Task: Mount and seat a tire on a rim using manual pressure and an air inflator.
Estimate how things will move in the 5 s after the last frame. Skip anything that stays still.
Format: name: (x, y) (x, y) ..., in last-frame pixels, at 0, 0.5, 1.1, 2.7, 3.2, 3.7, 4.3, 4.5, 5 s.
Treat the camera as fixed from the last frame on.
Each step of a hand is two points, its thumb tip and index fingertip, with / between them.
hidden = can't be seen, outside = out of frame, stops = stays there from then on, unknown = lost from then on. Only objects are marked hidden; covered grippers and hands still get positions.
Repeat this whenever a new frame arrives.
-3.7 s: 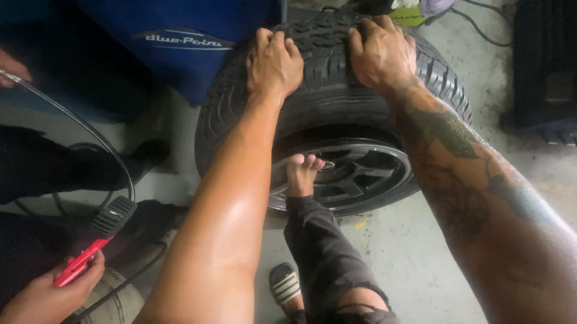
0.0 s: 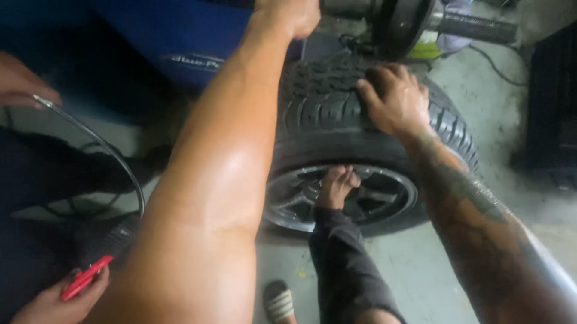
black tire on a dark alloy rim: (347, 144) (346, 143) (346, 143) hidden (335, 139) (343, 155) (369, 239) (368, 281) (348, 253)
left hand: (308, 10)/(306, 7) (303, 20)/(302, 20) (303, 14)/(301, 10) unknown

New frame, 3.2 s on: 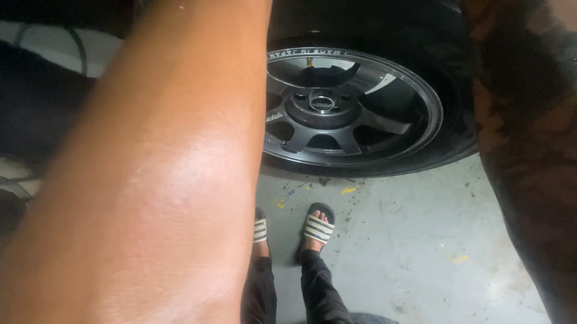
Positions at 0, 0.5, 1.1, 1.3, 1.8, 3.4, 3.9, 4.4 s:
black tire on a dark alloy rim: (338, 54) (332, 72) (335, 190) (326, 241) (323, 196) (347, 200) (377, 275) (361, 239)
right hand: (385, 3)/(391, 15) outside (337, 202)/(377, 144) (324, 273)/(359, 230) (320, 261)/(315, 261) (323, 236)/(325, 220) unknown

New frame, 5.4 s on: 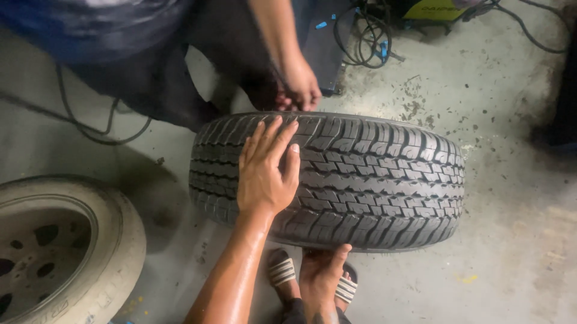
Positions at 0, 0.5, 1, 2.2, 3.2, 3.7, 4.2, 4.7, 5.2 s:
black tire on a dark alloy rim: (326, 182) (327, 182) (327, 183) (318, 178) (331, 174) (325, 155) (321, 148) stops
left hand: (296, 149)/(293, 123) (294, 149)/(293, 124) (292, 150)/(291, 125) (268, 125)/(262, 109) (295, 145)/(272, 127) (305, 141)/(271, 127) (312, 130)/(278, 112) (308, 132)/(274, 115) (307, 132)/(273, 117)
right hand: (349, 251)/(334, 223) (348, 251)/(331, 226) (347, 251)/(332, 227) (351, 252)/(333, 232) (415, 213)/(382, 209) (410, 172)/(372, 181) (394, 167)/(362, 177) stops

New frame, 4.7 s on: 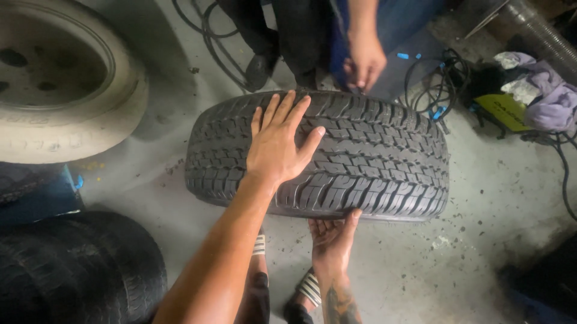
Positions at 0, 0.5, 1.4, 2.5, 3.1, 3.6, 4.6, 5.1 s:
left hand: (320, 132)/(305, 96) (320, 131)/(303, 97) (319, 131)/(303, 99) (318, 126)/(302, 96) (320, 126)/(304, 96) (323, 123)/(306, 93) (313, 121)/(298, 95) (312, 120)/(297, 95)
right hand: (360, 215)/(330, 206) (361, 216)/(329, 210) (331, 126)/(345, 103) (331, 122)/(345, 101) (332, 120)/(344, 103) (335, 118)/(348, 98) (325, 116)/(340, 93) (324, 116)/(339, 94)

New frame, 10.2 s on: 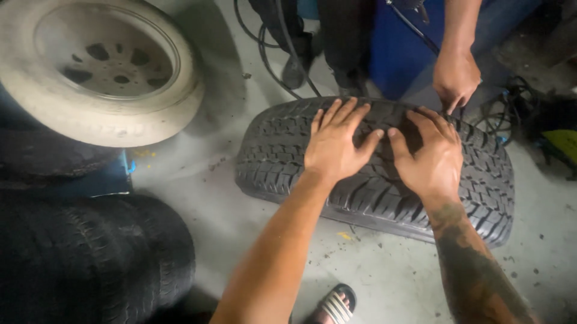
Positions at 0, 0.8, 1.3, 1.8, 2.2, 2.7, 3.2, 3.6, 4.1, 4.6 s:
right hand: (394, 132)/(410, 115) (394, 133)/(411, 115) (395, 133)/(412, 115) (395, 133)/(412, 116) (394, 134)/(411, 116) (395, 134)/(412, 115) (395, 133)/(412, 115) (394, 131)/(411, 113) (396, 129)/(414, 111) (404, 123)/(420, 107)

